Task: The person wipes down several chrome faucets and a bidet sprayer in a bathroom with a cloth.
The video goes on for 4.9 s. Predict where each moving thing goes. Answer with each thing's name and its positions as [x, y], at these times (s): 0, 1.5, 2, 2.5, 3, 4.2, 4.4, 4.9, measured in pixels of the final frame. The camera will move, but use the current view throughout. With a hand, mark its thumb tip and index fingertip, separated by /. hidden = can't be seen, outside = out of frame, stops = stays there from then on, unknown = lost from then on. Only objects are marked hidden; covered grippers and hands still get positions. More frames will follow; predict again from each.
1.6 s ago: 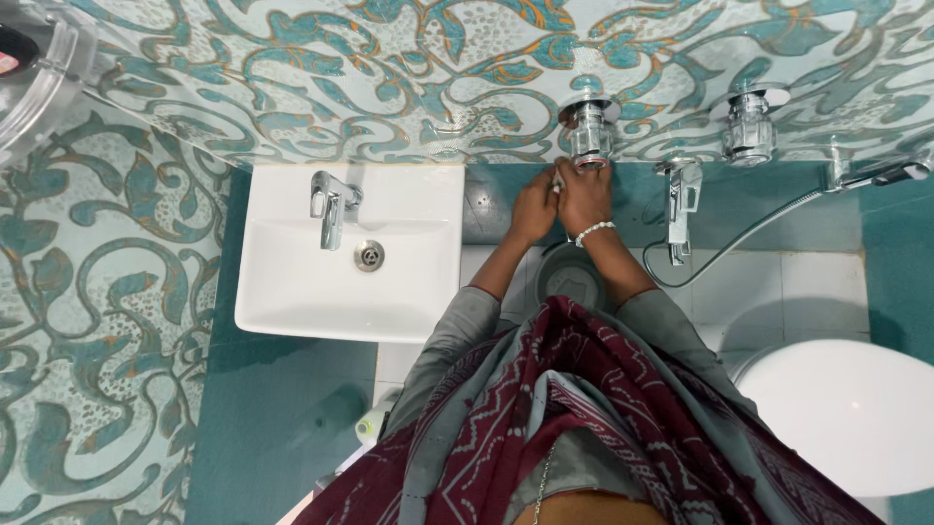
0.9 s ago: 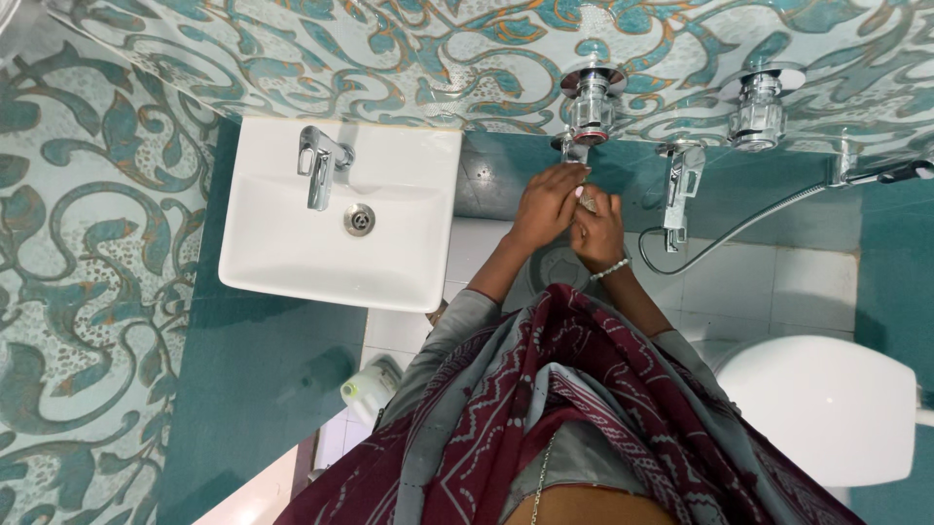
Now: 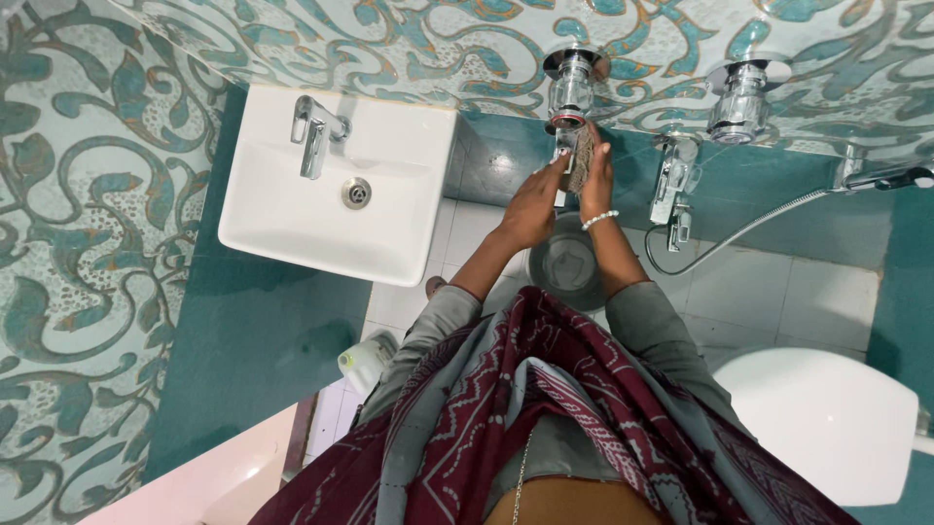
beige woven cloth: [579, 160] [542, 155] [547, 137] [563, 131] [595, 124] [571, 174] [566, 200] [575, 204]
left hand: [544, 210]/[563, 153] [551, 195]/[559, 147] [531, 203]/[553, 156] [548, 194]/[554, 137] [540, 196]/[559, 143] [537, 212]/[554, 151] [539, 222]/[552, 159] [554, 211]/[538, 166]
right hand: [607, 146]/[589, 126] [547, 176]/[565, 167] [546, 154]/[555, 142] [571, 134]/[560, 141] [592, 112]/[557, 128] [584, 142]/[561, 146] [574, 171]/[553, 169] [578, 200]/[560, 194]

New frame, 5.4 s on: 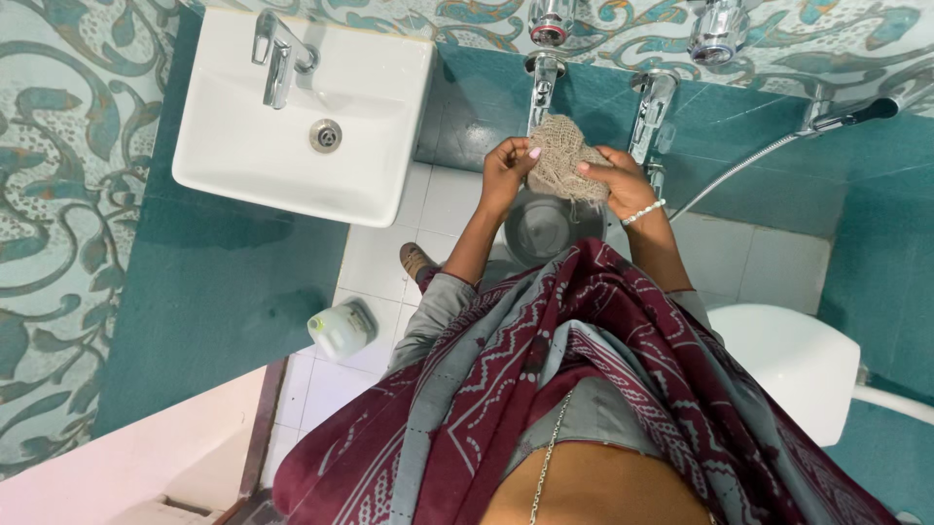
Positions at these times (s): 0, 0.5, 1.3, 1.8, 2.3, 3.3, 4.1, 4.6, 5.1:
beige woven cloth: [565, 159] [522, 175] [577, 89] [547, 102] [551, 94] [545, 126] [525, 177] [516, 172] [526, 80]
left hand: [536, 154]/[536, 148] [522, 158]/[535, 156] [583, 96]/[596, 87] [568, 114]/[535, 93] [570, 132]/[544, 89] [568, 125]/[568, 123] [539, 172]/[537, 182] [505, 169]/[509, 153] [512, 136]/[535, 84]
right hand: [583, 165]/[578, 153] [523, 205]/[519, 176] [589, 205]/[586, 191] [586, 205]/[581, 194] [577, 211]/[574, 201] [597, 209]/[594, 200] [543, 172]/[530, 175] [556, 156]/[548, 165] [539, 86]/[540, 65]

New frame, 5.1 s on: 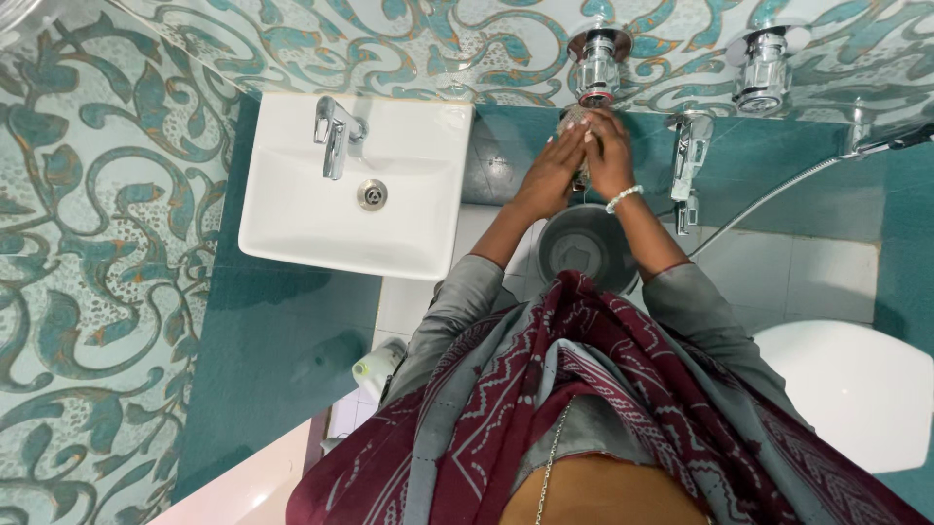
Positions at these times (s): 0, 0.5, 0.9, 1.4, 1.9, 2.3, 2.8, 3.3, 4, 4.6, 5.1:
beige woven cloth: [578, 131] [575, 118] [578, 121] [568, 136] [581, 117] [570, 126] [578, 96] [602, 125] [584, 121] [580, 165] [583, 155]
left hand: [565, 182]/[587, 134] [569, 135]/[586, 104] [568, 174]/[582, 140] [564, 178]/[573, 136] [567, 188]/[575, 137] [574, 199]/[570, 152] [610, 143]/[585, 95] [596, 115]/[571, 95] [587, 147]/[569, 115] [578, 196]/[570, 161] [582, 145]/[569, 120]
right hand: [592, 136]/[591, 117] [585, 107]/[587, 105] [580, 142]/[576, 132] [576, 137]/[576, 132] [579, 145]/[581, 119] [578, 158]/[571, 129] [588, 95]/[582, 86] [596, 94]/[589, 97] [590, 142]/[590, 119] [579, 191]/[591, 160] [588, 142]/[590, 134]

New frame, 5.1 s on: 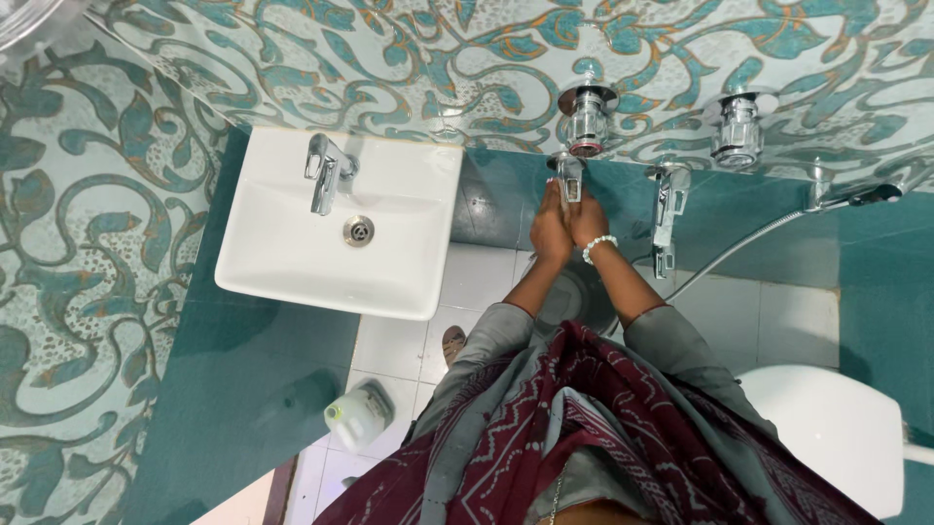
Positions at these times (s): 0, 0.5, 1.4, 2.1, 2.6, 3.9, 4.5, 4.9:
beige woven cloth: [566, 209] [566, 204] [566, 210] [566, 232] [555, 254] [555, 224] [616, 206] [571, 163]
left hand: [566, 199]/[553, 176] [579, 202]/[557, 183] [551, 200]/[556, 178] [561, 230]/[549, 220] [542, 261]/[538, 240] [562, 298]/[563, 273] [564, 299]/[564, 285] [538, 289]/[540, 273]
right hand: [571, 196]/[572, 188] [573, 195]/[569, 186] [582, 200]/[579, 185] [572, 226]/[578, 220] [560, 260]/[569, 251] [578, 217]/[555, 220] [653, 209]/[630, 190] [558, 187]/[557, 162]

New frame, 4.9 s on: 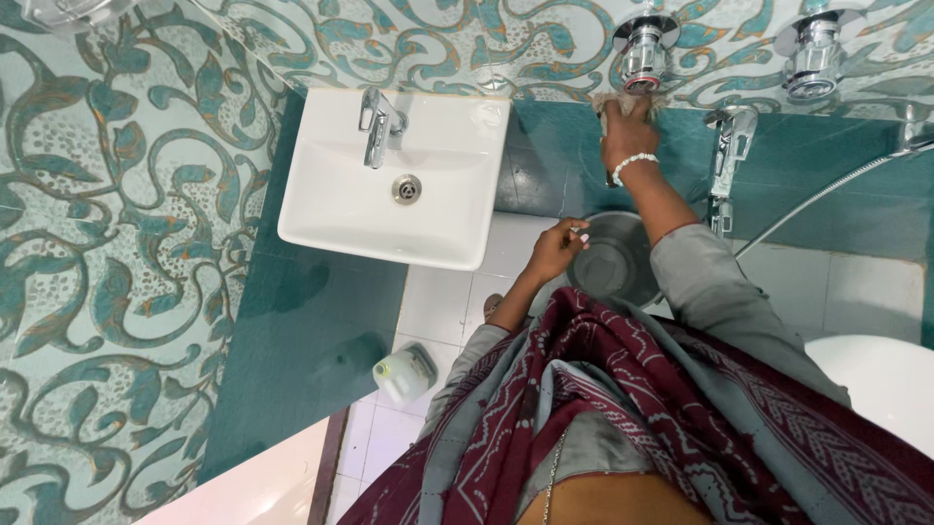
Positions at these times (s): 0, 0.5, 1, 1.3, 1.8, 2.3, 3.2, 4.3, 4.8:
beige woven cloth: [625, 108] [613, 126] [606, 172] [598, 147] [589, 164] [642, 247] [599, 193] [825, 49] [768, 53]
left hand: [583, 241]/[586, 225] [581, 255]/[584, 242] [598, 255]/[597, 244] [590, 252]/[590, 239] [598, 268]/[597, 255] [634, 276]/[635, 265] [588, 297]/[586, 284] [618, 236]/[621, 225] [636, 205]/[643, 187]
right hand: [609, 135]/[610, 107] [608, 169]/[598, 149] [585, 213]/[591, 182] [590, 188]/[584, 168] [586, 193]/[580, 191] [645, 250]/[635, 217] [635, 173]/[600, 171] [813, 44]/[860, 22] [809, 8]/[781, 36]

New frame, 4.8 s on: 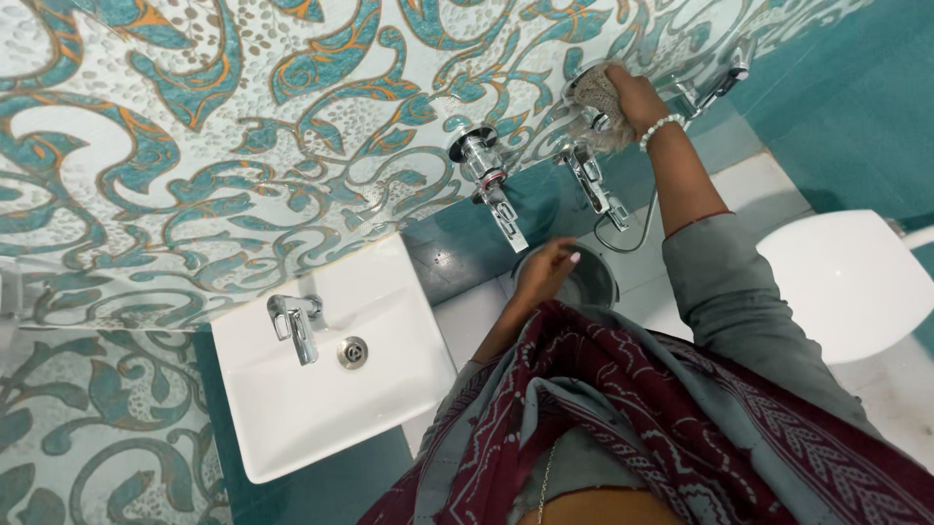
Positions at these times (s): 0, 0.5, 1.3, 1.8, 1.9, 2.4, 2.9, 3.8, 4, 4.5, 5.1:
beige woven cloth: [601, 105] [583, 109] [563, 76] [626, 84] [632, 84] [595, 225] [631, 177] [647, 151] [624, 94] [599, 132] [631, 94]
left hand: [576, 259]/[572, 241] [589, 89]/[584, 41] [637, 99]/[624, 73] [732, 112]/[722, 89] [758, 115]/[748, 83] [716, 212]/[717, 190] [600, 184]/[589, 169] [609, 153]/[608, 144] [601, 101]/[554, 79] [603, 167]/[567, 154] [632, 121]/[604, 93]
right hand: [611, 68]/[602, 88] [511, 100]/[537, 87] [543, 87]/[565, 67] [629, 76]/[651, 58] [648, 86]/[661, 70] [609, 203]/[605, 210] [643, 149]/[605, 158] [691, 136]/[672, 100] [685, 64]/[694, 28] [602, 130]/[614, 92] [673, 71]/[672, 69]

